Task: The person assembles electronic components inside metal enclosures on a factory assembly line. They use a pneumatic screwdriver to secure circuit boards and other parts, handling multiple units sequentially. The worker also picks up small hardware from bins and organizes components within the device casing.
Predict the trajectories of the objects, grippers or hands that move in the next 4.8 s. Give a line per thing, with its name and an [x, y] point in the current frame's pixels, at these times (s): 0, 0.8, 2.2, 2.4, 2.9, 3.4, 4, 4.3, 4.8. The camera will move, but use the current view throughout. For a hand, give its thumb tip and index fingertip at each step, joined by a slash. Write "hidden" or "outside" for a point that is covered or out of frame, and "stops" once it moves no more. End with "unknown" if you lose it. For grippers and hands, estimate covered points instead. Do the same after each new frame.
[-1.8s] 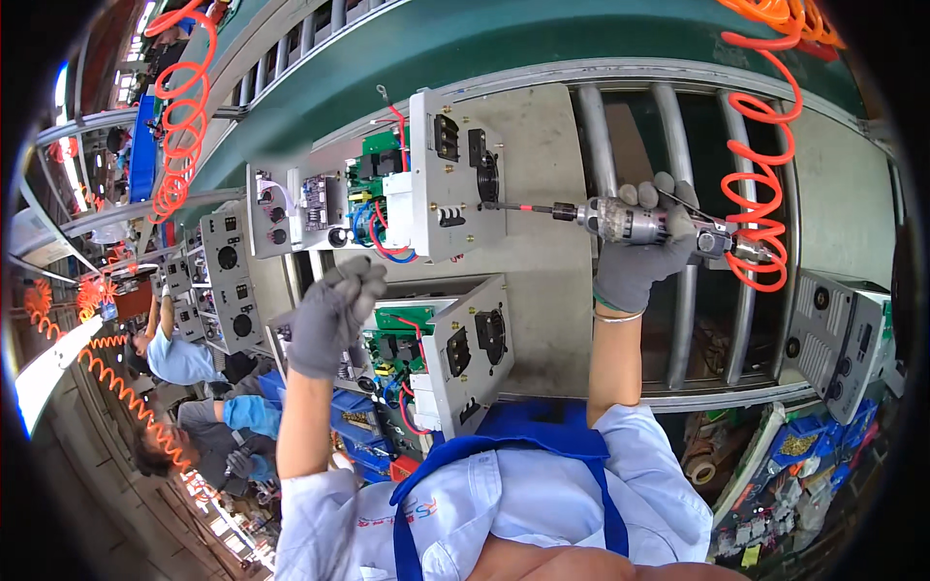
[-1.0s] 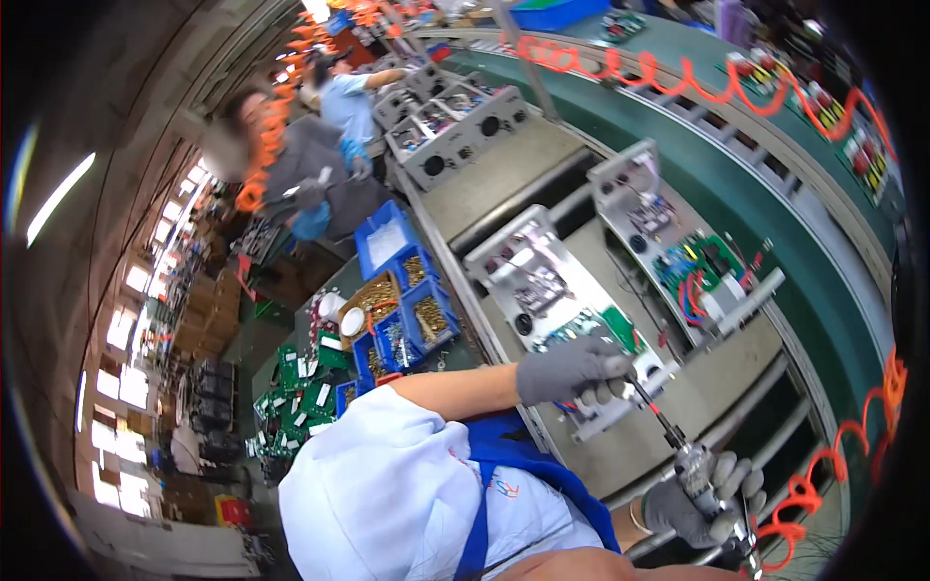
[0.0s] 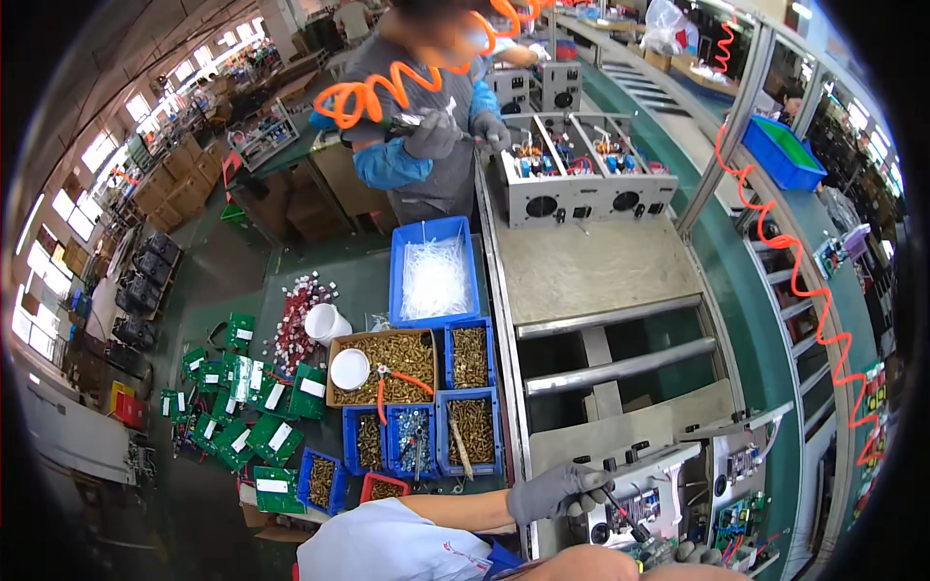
pneumatic screwdriver: [661, 553] [665, 555] outside outside outside outside outside outside outside
metal enclosure with wired boards and breaker: [650, 508] [650, 508] outside outside [650, 567] [643, 550] [637, 527] stops
left hand: [601, 475]/[610, 489] [596, 470]/[607, 481] outside outside outside outside outside outside [458, 383]/[461, 368]
right hand: outside/[725, 569] outside/[734, 556] outside outside outside outside outside outside unknown

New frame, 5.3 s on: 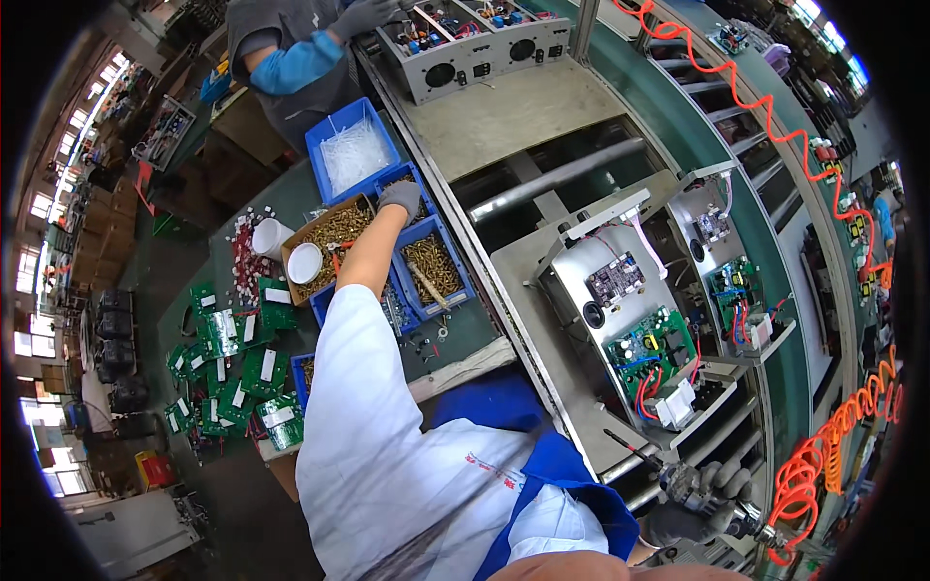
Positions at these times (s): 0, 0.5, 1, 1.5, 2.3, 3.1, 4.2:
pneumatic screwdriver: [695, 494] [706, 481] [704, 502] [704, 527] [703, 537] [715, 532] [696, 506]
left hand: [406, 204]/[407, 202] [439, 196]/[443, 189] [636, 408]/[638, 414] [650, 444]/[647, 443] [678, 435]/[679, 440] [677, 429]/[678, 433] [662, 400]/[660, 362]
right hand: [733, 505]/[730, 494] [742, 496]/[748, 476] [734, 531]/[747, 514] [731, 548]/[730, 539] [717, 561]/[728, 556] [721, 558]/[734, 554] [714, 527]/[722, 517]

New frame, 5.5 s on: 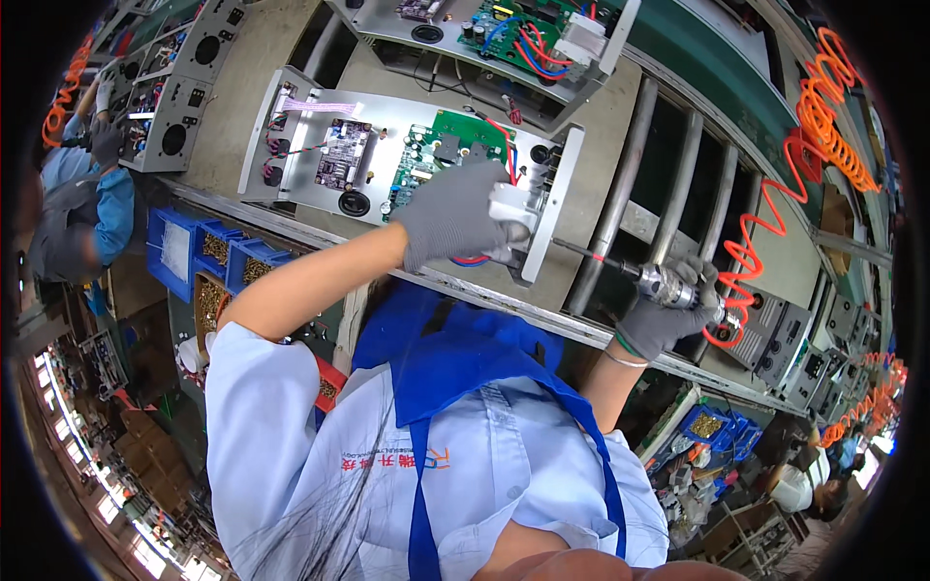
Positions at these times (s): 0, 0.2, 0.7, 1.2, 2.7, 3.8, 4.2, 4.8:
pneumatic screwdriver: [671, 288] [673, 276] [671, 283] [651, 291] [674, 309] [803, 378] [795, 381] [762, 352]
metal enclosure with wired boards and breaker: [407, 167] [407, 160] [401, 161] [388, 163] [288, 132] [252, 119] stops
open metal chassis with small boards: [785, 346] [785, 346] [785, 346] [785, 346] [785, 346] [782, 337] [777, 338] [709, 288]
left hand: [514, 230]/[502, 181] [513, 225]/[497, 181] [513, 235]/[502, 180] [481, 254]/[529, 170] [297, 96]/[320, 39] [766, 260]/[751, 269] [752, 246]/[737, 259] [622, 135]/[619, 162]
right hand: [710, 285]/[713, 269] [708, 276]/[711, 262] [712, 283]/[717, 263] [680, 290]/[689, 271] [647, 307]/[660, 291] [788, 396]/[802, 389] [781, 393]/[794, 387] [740, 384]/[748, 371]

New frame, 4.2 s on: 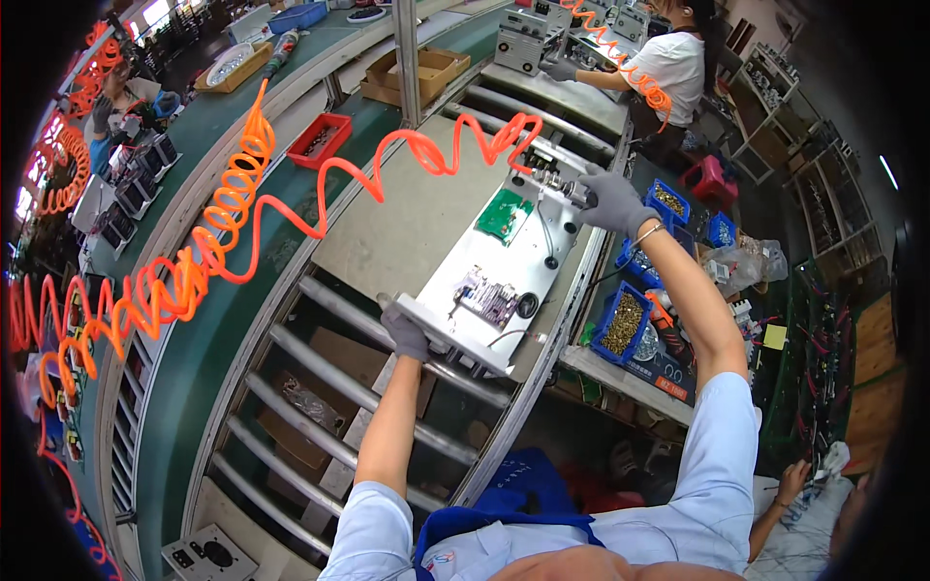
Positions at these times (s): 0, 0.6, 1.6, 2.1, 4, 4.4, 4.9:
pneumatic screwdriver: [570, 189] [461, 391] [344, 471] hidden hidden hidden hidden
open metal chassis with small boards: [494, 261] [377, 462] [344, 563] [341, 567] [331, 572] stops
left hand: [383, 301]/[407, 307] [282, 456]/[307, 456] outside/[294, 580] [278, 580]/[289, 569] outside outside outside
right hand: [584, 219]/[579, 186] [500, 431]/[494, 398] [341, 473]/[340, 462] [335, 464]/[336, 476] outside outside outside

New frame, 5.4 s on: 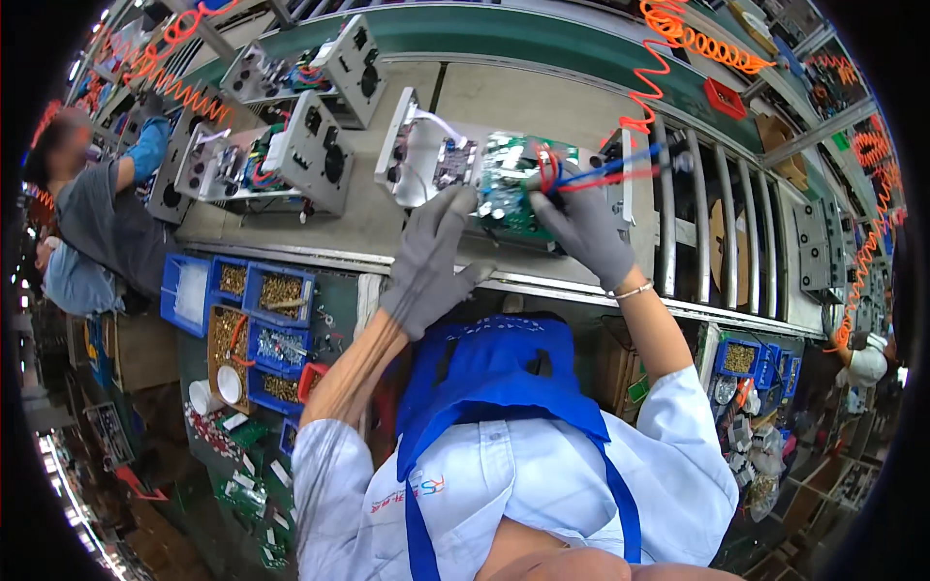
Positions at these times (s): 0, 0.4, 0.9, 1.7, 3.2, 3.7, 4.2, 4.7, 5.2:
pneumatic screwdriver: hidden hidden hidden hidden hidden [601, 159] [414, 205] [451, 210] [453, 229]
green circuit board with red and blue wires: [523, 186] [552, 191] [540, 178] stops
left hand: [488, 265]/[476, 196] [516, 254]/[495, 196] [511, 237]/[497, 204] [500, 229]/[493, 208] [284, 295]/[271, 287] [264, 335]/[249, 325] [324, 446]/[308, 436] [319, 447]/[315, 443] [284, 400]/[292, 388]
right hand: [537, 202]/[534, 191] [560, 222]/[559, 206] [553, 199]/[553, 185] [547, 201]/[546, 184] [683, 150]/[681, 136] [659, 130]/[643, 94] [436, 156]/[420, 143] [474, 200]/[455, 160] [455, 251]/[440, 196]

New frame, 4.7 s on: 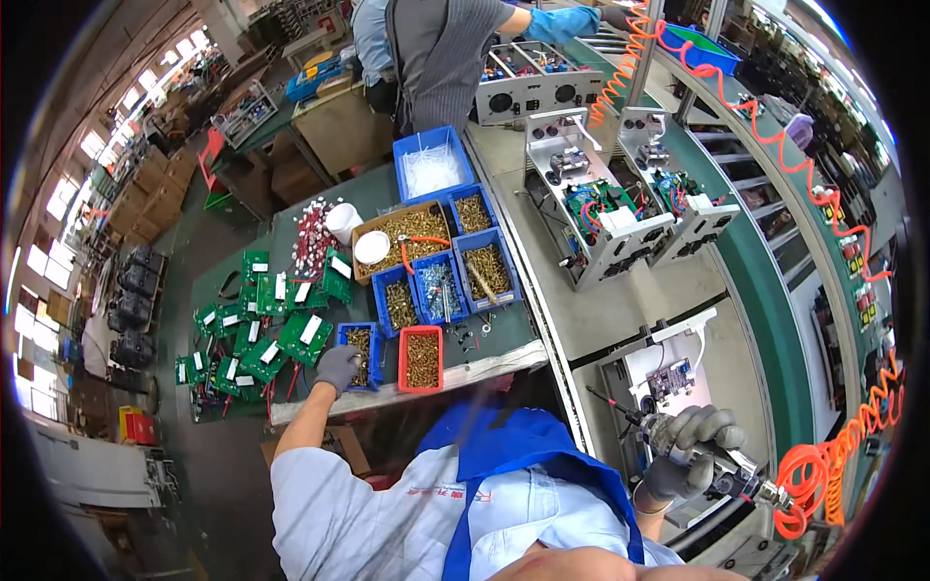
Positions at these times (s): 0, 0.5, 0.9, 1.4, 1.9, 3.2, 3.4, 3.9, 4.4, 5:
pneumatic screwdriver: [690, 450] [687, 466] [696, 504] [709, 533] [740, 546] [767, 489] [768, 484] [760, 482] stops
left hand: [357, 361]/[358, 355] [409, 332]/[424, 335] [600, 387]/[605, 402] [646, 427]/[641, 441] [657, 443]/[641, 462] [660, 443]/[639, 452] stops
right hand: [705, 464]/[719, 434] [677, 476]/[701, 445] [683, 519]/[711, 494] [711, 558]/[721, 548] [740, 574]/[741, 571] [763, 477]/[782, 464] [757, 469]/[778, 455] [746, 459]/[765, 446] [741, 455]/[756, 447] [740, 457]/[758, 451]

